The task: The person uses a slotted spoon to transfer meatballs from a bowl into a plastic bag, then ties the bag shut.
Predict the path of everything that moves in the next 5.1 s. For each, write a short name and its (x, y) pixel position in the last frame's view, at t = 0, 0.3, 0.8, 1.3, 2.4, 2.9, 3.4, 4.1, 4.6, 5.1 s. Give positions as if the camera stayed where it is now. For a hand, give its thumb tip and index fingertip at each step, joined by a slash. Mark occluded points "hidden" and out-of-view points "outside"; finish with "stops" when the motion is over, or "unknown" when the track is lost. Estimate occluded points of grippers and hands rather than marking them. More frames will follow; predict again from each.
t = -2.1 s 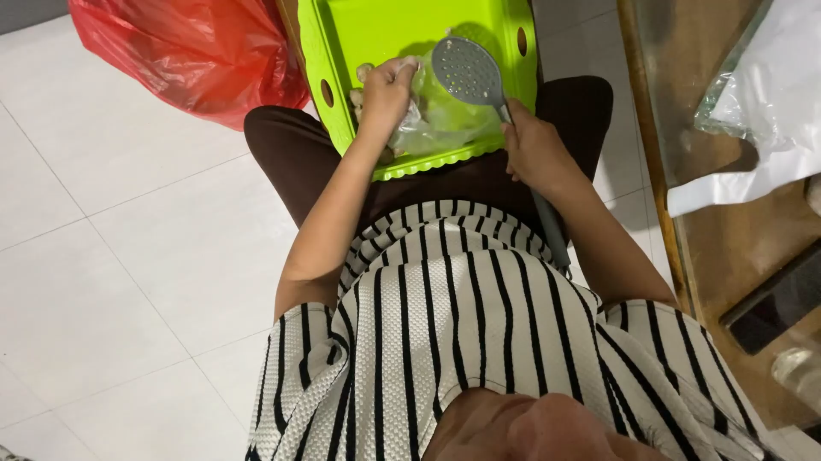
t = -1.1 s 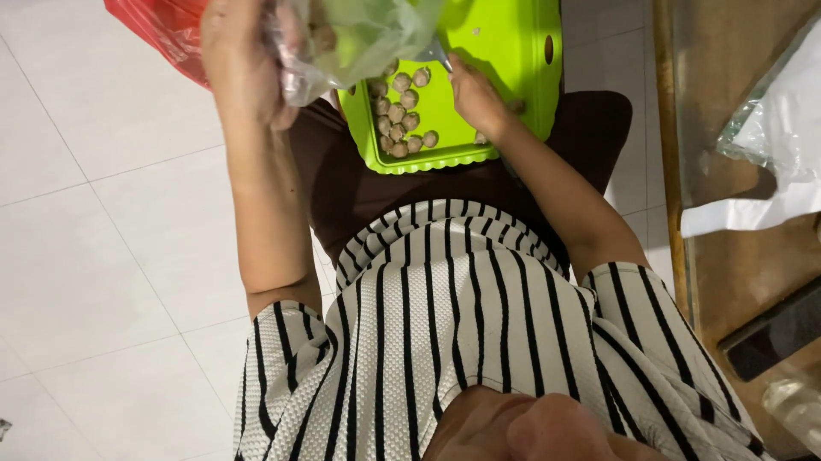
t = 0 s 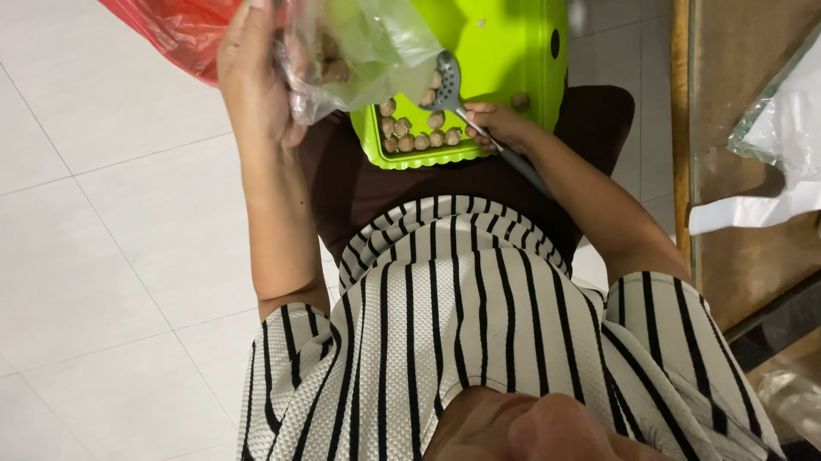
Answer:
gray slotted spoon: (445, 85) (470, 38) (518, 22) (471, 40) (411, 86) (425, 85) (514, 20) (508, 32) (513, 101) (474, 115)
clear plastic bag: (355, 54) (417, 73) (450, 94) (437, 101) (306, 57) (329, 61) (433, 99) (435, 98) (389, 58) (379, 63)
left hand: outside/(287, 37) (348, 27)/(374, 11) (403, 55)/(421, 45) (386, 57)/(404, 46) outside/(226, 37) (229, 15)/(269, 61) (375, 64)/(406, 53) (387, 68)/(409, 54) (320, 32)/(348, 3) (296, 25)/(326, 0)
right hand: (470, 120)/(463, 106) (489, 99)/(485, 84) (540, 90)/(533, 68) (511, 109)/(505, 77) (448, 131)/(435, 103) (449, 122)/(444, 113) (540, 83)/(538, 56) (541, 96)/(531, 73) (545, 149)/(532, 137) (517, 165)/(498, 147)

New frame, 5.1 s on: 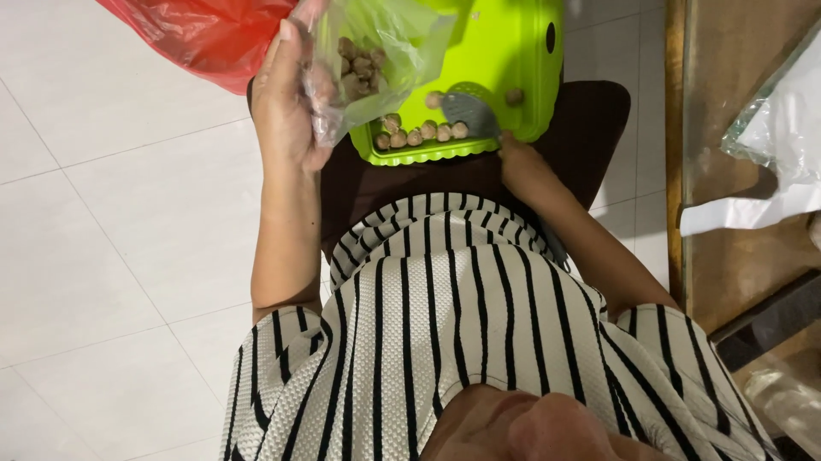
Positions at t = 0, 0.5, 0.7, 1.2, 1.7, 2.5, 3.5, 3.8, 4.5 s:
gray slotted spoon: (471, 114) (420, 113) (424, 111) (440, 94) (506, 22) (485, 24) (398, 77) (422, 57) (439, 44)
clear plastic bag: (372, 64) (355, 70) (356, 69) (371, 77) (419, 93) (376, 76) (307, 75) (335, 81) (399, 100)
left hand: (286, 26)/outside (274, 33)/(302, 4) (274, 35)/(305, 4) (297, 48)/(330, 21) (363, 70)/(393, 52) (302, 62)/(332, 22) (218, 63)/(252, 50) (256, 68)/(288, 36) (357, 81)/(373, 50)
right hand: (513, 165)/(494, 146) (456, 144)/(447, 129) (461, 139)/(450, 129) (474, 129)/(466, 118) (542, 85)/(529, 61) (511, 69)/(503, 56) (423, 111)/(420, 103) (446, 103)/(443, 94) (494, 118)/(482, 79)

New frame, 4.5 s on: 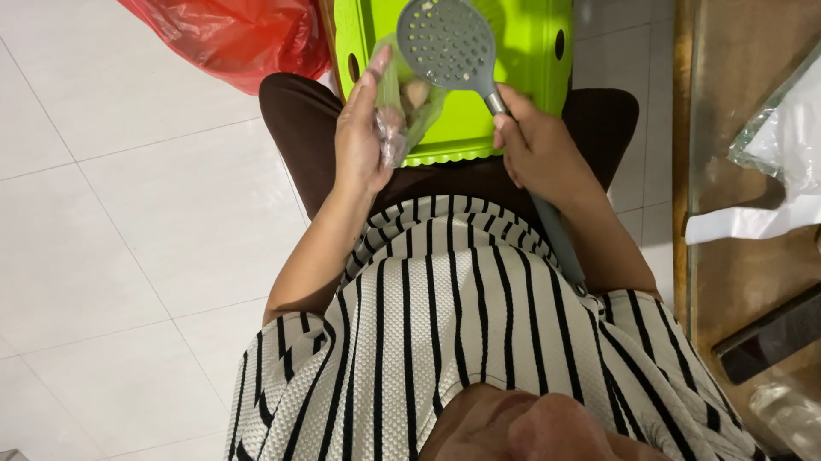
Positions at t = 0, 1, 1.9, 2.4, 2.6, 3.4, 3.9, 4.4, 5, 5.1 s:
gray slotted spoon: (449, 46) (412, 111) (427, 97) (502, 15) (523, 15) (524, 22) (520, 100) (525, 88) (474, 105) (455, 96)
clear plastic bag: (408, 100) (332, 77) (352, 76) (402, 87) (424, 84) (425, 77) (402, 68) (378, 73) (362, 73) (360, 73)
small brown meatball: (521, 100) (521, 100) (521, 100) (521, 100) (521, 100) (521, 100) (518, 125) (512, 124) (395, 125) (389, 125)
left hand: (368, 80)/(384, 50) (244, 60)/(276, 18) (272, 65)/(306, 28) (342, 68)/(372, 39) (376, 62)/(404, 38) (373, 71)/(385, 39) (336, 55)/(357, 14) (306, 53)/(327, 15) (285, 57)/(309, 26) (281, 58)/(303, 20)
right hand: (502, 119)/(491, 81) (465, 138)/(448, 116) (466, 121)/(451, 112) (525, 47)/(523, 30) (548, 53)/(539, 39) (552, 80)/(554, 40) (552, 154)/(552, 120) (565, 140)/(559, 105) (522, 153)/(509, 118) (502, 147)/(481, 117)

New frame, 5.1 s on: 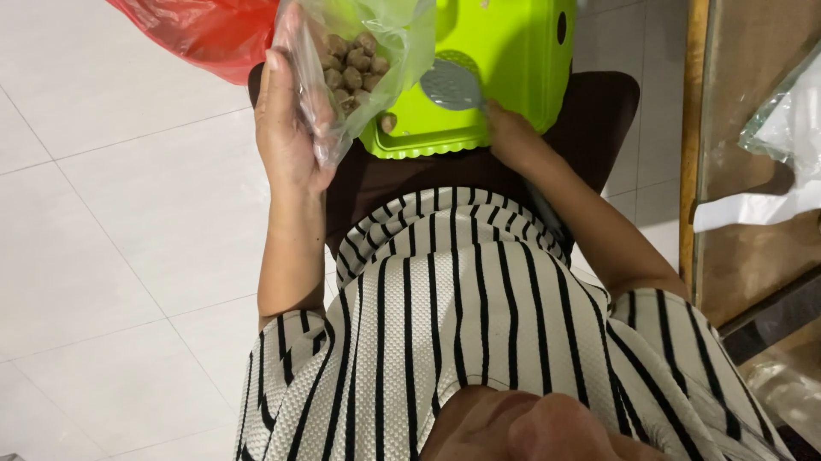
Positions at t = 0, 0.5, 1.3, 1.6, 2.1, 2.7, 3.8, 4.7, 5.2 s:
gray slotted spoon: (452, 86) (411, 109) (515, 19) (534, 10) outside outside outside outside outside
clear plastic bag: (355, 68) (337, 69) (442, 85) (444, 88) (454, 99) (486, 104) (551, 111) (414, 92) (418, 85)
square green tray: (462, 44) (462, 44) (462, 44) (462, 44) (462, 44) (462, 44) (231, 84) (255, 189) (245, 179)
small brown meatball: (387, 123) (387, 108) (502, 7) hidden hidden hidden hidden hidden hidden
left hand: (271, 55)/(293, 12) (254, 53)/(276, 7) (396, 70)/(414, 42) (404, 74)/(421, 46) (440, 93)/(436, 52) (389, 71)/(398, 39) (166, 157)/(138, 141) (274, 232)/(273, 245) (273, 219)/(285, 227)
right hand: (501, 138)/(478, 107) (453, 132)/(444, 118) (556, 98)/(552, 56) (531, 69)/(531, 50) (481, 78)/(480, 55) (533, 91)/(537, 101) (626, 84)/(640, 88) (458, 58)/(469, 57) (477, 66)/(483, 56)

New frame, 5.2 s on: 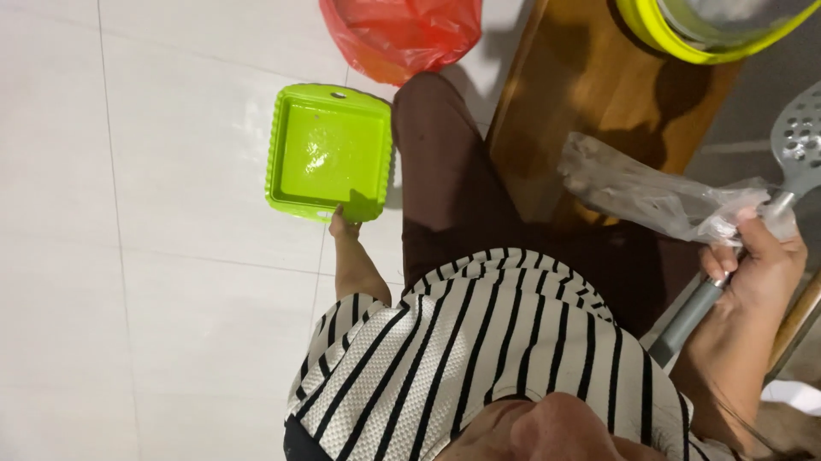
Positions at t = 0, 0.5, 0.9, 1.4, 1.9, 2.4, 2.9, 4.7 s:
gray slotted spoon: (800, 138) outside outside outside outside outside outside outside
clear plastic bag: (657, 195) (702, 243) (732, 251) (743, 263) (800, 301) outside outside outside
square green tray: (330, 152) (340, 136) stops
round lime-green bowl of meatballs: (712, 10) (712, 10) (712, 10) outside (763, 31) (633, 156) (615, 175) (615, 175)
metal lid with black knob: (731, 5) outside outside outside (766, 21) (642, 157) (637, 203) outside
left hand: (341, 203)/(342, 214) (339, 80)/(324, 62) (635, 13)/outside (664, 15)/outside (615, 60)/(611, 47) (550, 186)/(531, 142) (576, 196)/(558, 161) outside
right hand: (738, 214)/(750, 211) (764, 257)/(777, 274) (774, 268)/(778, 277) (774, 273)/(772, 275) outside outside outside outside

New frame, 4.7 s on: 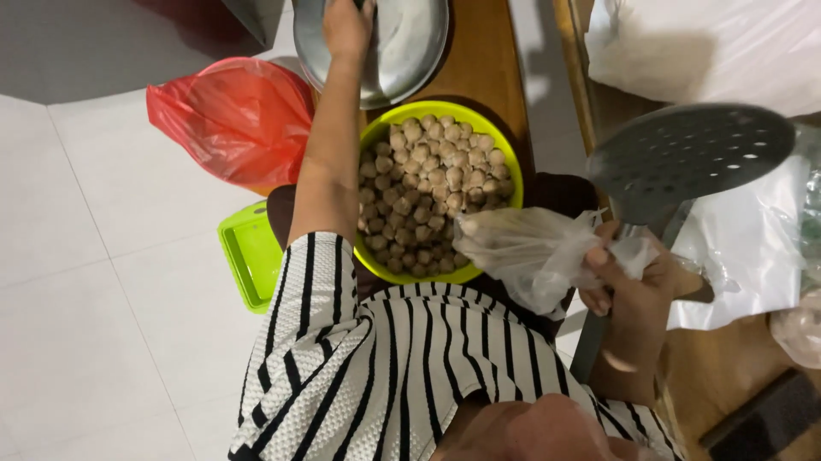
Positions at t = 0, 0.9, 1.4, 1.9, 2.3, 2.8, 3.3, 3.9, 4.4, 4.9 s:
gray slotted spoon: (686, 154) (512, 110) (498, 161) (525, 155) (524, 154) (499, 176) (499, 177) (505, 151) (474, 127) (464, 135)
clear plastic bag: (539, 254) (477, 223) (448, 226) (458, 229) (458, 250) (452, 253) (452, 253) (452, 242) (437, 257) (352, 247)
metal lid with black knob: (375, 32) (388, 116) stops
left hand: outside (494, 264)/(466, 211) (381, 210)/(390, 200) (439, 242)/(426, 185) (465, 193)/(459, 143) (462, 158)/(471, 150) (469, 166)/(479, 152) (416, 242)/(410, 216) (400, 221)/(419, 213) (295, 233)/(306, 219)
right hand: (591, 250)/(597, 249) (490, 215)/(495, 216) (501, 253)/(506, 227) (535, 217)/(530, 200) (535, 233)/(537, 198) (515, 247)/(501, 213) (517, 236)/(501, 208) (525, 196)/(523, 189) (490, 153)/(498, 153) (486, 160)/(492, 145)

